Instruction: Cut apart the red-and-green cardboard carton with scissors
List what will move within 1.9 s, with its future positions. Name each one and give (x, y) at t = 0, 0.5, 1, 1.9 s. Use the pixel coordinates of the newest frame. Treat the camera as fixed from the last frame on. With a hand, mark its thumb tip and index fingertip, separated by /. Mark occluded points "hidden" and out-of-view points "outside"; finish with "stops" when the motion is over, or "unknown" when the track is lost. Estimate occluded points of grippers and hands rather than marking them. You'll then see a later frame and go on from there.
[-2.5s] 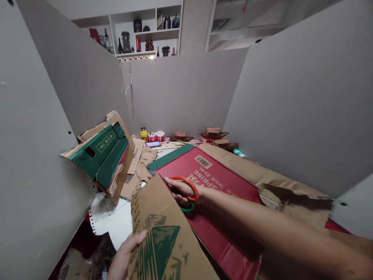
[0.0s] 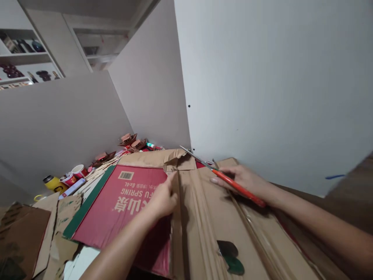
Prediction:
scissors with orange and green handles: (224, 178) (220, 180) (215, 182) hidden
red-and-green cardboard carton: (175, 218) (164, 207) (130, 204) (95, 253)
left hand: (176, 196)/(176, 172) (137, 146)/(132, 126) (73, 112)/(73, 84) (13, 135)/(11, 81)

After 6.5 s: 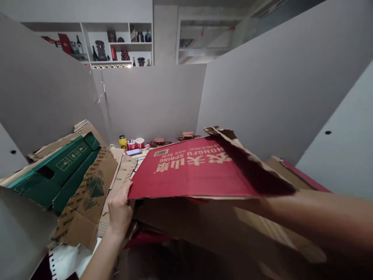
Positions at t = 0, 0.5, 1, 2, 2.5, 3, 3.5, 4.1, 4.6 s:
scissors with orange and green handles: hidden hidden hidden (223, 265) outside outside outside outside outside
red-and-green cardboard carton: (216, 187) (218, 199) (218, 205) (217, 197) (223, 207) (216, 203) (209, 196) (208, 201) (216, 203)
left hand: (131, 192)/(132, 182) (135, 205)/(136, 188) (136, 210)/(139, 195) (127, 195)/(130, 184) (164, 212)/(183, 199) (163, 206)/(177, 192) (154, 187)/(151, 177) (157, 190)/(148, 179) (163, 205)/(162, 190)

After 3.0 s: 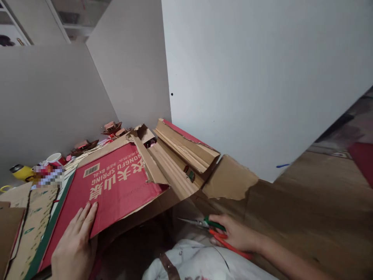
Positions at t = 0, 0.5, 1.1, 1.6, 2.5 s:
scissors with orange and green handles: (213, 229) (206, 232) (204, 238) (206, 237) (225, 233)
left hand: (91, 228)/(93, 204) (63, 221)/(57, 211) (61, 226)/(49, 220) (81, 233)/(75, 217) (186, 197)/(192, 202)
right hand: (213, 242)/(215, 236) (203, 240)/(197, 232) (199, 242)/(193, 242) (203, 238)/(195, 244) (218, 238)/(215, 237)

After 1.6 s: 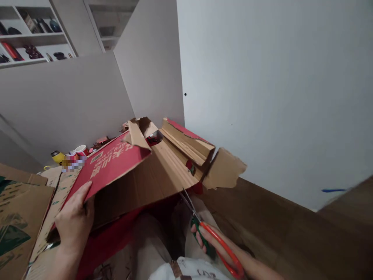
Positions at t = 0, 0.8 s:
scissors with orange and green handles: (204, 229) (225, 229)
left hand: (92, 194)/(89, 182) (184, 184)/(192, 193)
right hand: (199, 227)/(192, 235) (216, 231)/(215, 233)

